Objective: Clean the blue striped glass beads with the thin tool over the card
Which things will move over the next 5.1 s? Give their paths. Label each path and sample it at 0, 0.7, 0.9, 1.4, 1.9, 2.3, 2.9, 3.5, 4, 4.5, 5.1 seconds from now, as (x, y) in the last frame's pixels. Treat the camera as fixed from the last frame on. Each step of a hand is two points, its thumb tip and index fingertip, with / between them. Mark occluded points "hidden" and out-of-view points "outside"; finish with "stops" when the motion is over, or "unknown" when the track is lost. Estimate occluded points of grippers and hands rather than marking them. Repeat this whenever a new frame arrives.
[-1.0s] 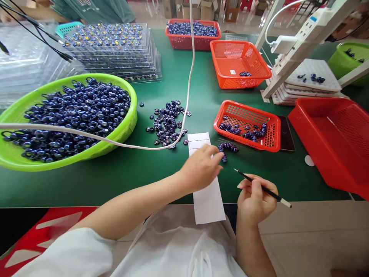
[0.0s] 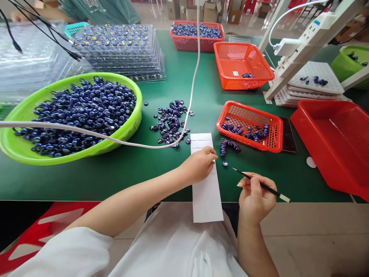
black tweezers with pale end: (261, 185) (266, 187) (260, 181) (242, 175) (241, 175) (242, 175) (244, 181) (251, 178) (244, 184) (249, 181) (248, 182)
dark blue glossy bead: (225, 164) (221, 163) (219, 163) hidden hidden hidden hidden (216, 166) stops
left hand: (213, 162)/(219, 160) (229, 167)/(226, 168) (218, 165)/(216, 166) (206, 175)/(208, 177) (206, 183)/(210, 184) (206, 184)/(210, 184) (206, 182)/(211, 183) (216, 171)/(215, 171) (213, 170)/(218, 163) (216, 171)/(218, 167) (216, 172)/(219, 164)
right hand: (255, 177)/(257, 180) (259, 178)/(261, 180) (252, 175)/(256, 175) (229, 172)/(232, 172) (229, 171)/(232, 173) (228, 172)/(231, 173) (231, 177)/(233, 177) (242, 173)/(246, 175) (231, 179)/(236, 178) (239, 175)/(245, 176) (236, 176)/(242, 177)

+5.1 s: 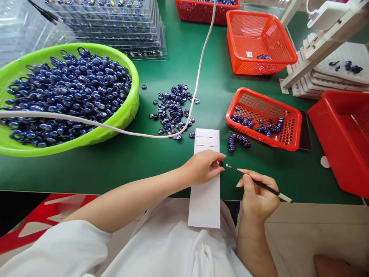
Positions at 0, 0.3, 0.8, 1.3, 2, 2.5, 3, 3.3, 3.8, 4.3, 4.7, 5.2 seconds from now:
black tweezers with pale end: (259, 183) (255, 182) (252, 182) (252, 182) (252, 185) (249, 182) (253, 184) (263, 185) (270, 187) (269, 185) (249, 179) (246, 179)
dark blue glossy bead: (221, 163) (221, 164) (221, 165) (222, 165) (220, 164) (220, 165) (218, 159) (222, 159) (227, 159) (233, 158) stops
left hand: (222, 168)/(226, 160) (222, 169)/(223, 163) (222, 169)/(224, 164) (222, 169)/(223, 164) (219, 167)/(222, 163) (220, 168)/(222, 164) (217, 160)/(220, 157) (187, 131)/(192, 125) (230, 152)/(231, 151) (221, 157)/(227, 159) (201, 162)/(209, 165) (208, 179)/(211, 180)
right hand: (246, 175)/(252, 178) (240, 176)/(246, 176) (237, 176)/(242, 175) (237, 176)/(241, 175) (237, 179)/(241, 176) (236, 176)/(238, 174) (240, 177)/(244, 174) (250, 177)/(254, 177) (259, 178)/(263, 179) (257, 177)/(261, 178) (237, 175)/(236, 175) (232, 175)/(232, 176)

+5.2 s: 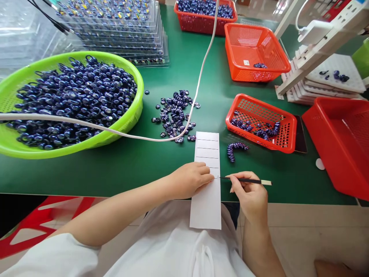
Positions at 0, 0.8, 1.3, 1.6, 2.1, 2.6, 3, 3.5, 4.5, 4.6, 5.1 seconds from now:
black tweezers with pale end: (246, 180) (246, 187) (247, 184) (245, 183) (257, 186) (262, 182) (261, 182) stops
dark blue glossy bead: hidden hidden hidden hidden (210, 171) (216, 168) (221, 165) (219, 169) (220, 165) stops
left hand: (209, 181)/(211, 182) (209, 182)/(213, 182) (210, 182)/(212, 182) (209, 182)/(212, 182) (212, 174)/(213, 171) (222, 170)/(223, 169) (222, 170)/(226, 165) (224, 173)/(224, 171) (220, 170)/(223, 168) (219, 170)/(224, 168) (221, 170)/(224, 165)
right hand: (232, 177)/(232, 178) (231, 183)/(232, 182) (234, 179)/(233, 180) (233, 178)/(231, 179) (245, 179)/(248, 181) (251, 175)/(255, 178) (251, 175)/(256, 178) (252, 177)/(256, 179) (247, 179)/(253, 180) stops

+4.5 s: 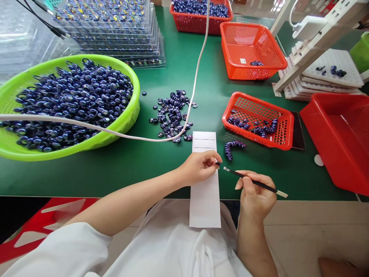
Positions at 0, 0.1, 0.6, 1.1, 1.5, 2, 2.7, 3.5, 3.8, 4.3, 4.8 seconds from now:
black tweezers with pale end: (257, 182) (257, 182) (256, 181) (252, 183) (250, 184) (248, 183) (244, 186) (245, 184) (246, 183) (268, 188) (271, 190)
left hand: (217, 168)/(220, 166) (217, 168)/(221, 166) (218, 168)/(221, 163) (220, 172)/(221, 165) (219, 171)/(221, 165) (218, 170)/(221, 165) (217, 169)/(219, 165) (216, 170)/(219, 165) (217, 170)/(220, 165) (193, 141)/(196, 123) (228, 162)/(227, 164)
right hand: (244, 176)/(250, 178) (244, 176)/(250, 177) (244, 175)/(250, 177) (239, 177)/(244, 178) (236, 177)/(240, 177) (234, 176)/(238, 176) (230, 180)/(232, 178) (231, 178)/(233, 175) (233, 178)/(236, 175) (256, 178)/(261, 180) (263, 181)/(268, 183)

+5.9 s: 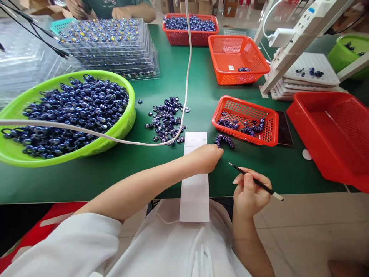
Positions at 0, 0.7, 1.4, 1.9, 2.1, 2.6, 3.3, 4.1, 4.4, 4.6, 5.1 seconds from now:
black tweezers with pale end: (256, 181) (230, 174) (228, 174) (232, 177) (230, 175) (233, 176) (246, 174) (246, 174) (245, 174) (246, 174) (242, 176)
left hand: (212, 160)/(217, 159) (190, 174)/(200, 173) (191, 179)/(202, 175) (192, 179)/(202, 175) (191, 179)/(202, 175) (193, 176)/(201, 173) (211, 167)/(211, 166) (212, 168)/(203, 165) (209, 166)/(207, 166) (209, 165)/(208, 166) (211, 169)/(210, 164)
right hand: (248, 174)/(251, 176) (218, 172)/(220, 173) (216, 172)/(218, 173) (218, 174)/(220, 174) (218, 173)/(219, 174) (221, 173)/(224, 174) (238, 169)/(242, 170) (236, 169)/(240, 171) (237, 169)/(240, 171) (237, 169)/(240, 171) (231, 171)/(235, 172)

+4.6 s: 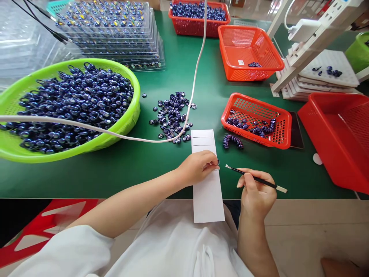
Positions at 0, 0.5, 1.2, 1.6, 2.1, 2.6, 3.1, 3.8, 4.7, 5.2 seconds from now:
black tweezers with pale end: (257, 178) (254, 180) (247, 178) (247, 178) (247, 179) (246, 180) (242, 182) (243, 180) (253, 181) (260, 183)
left hand: (217, 166)/(215, 167) (218, 170)/(217, 165) (218, 169)/(221, 165) (218, 169)/(221, 165) (219, 169)/(221, 165) (218, 170)/(222, 165) (217, 166)/(220, 162) (217, 167)/(220, 164) (186, 136)/(192, 130) (229, 149)/(227, 150)
right hand: (247, 172)/(251, 174) (242, 174)/(246, 175) (234, 173)/(236, 172) (234, 172)/(235, 172) (234, 173)/(236, 172) (232, 175)/(234, 173) (231, 177)/(230, 175) (230, 175)/(230, 171) (242, 175)/(244, 173) (250, 175)/(252, 175)

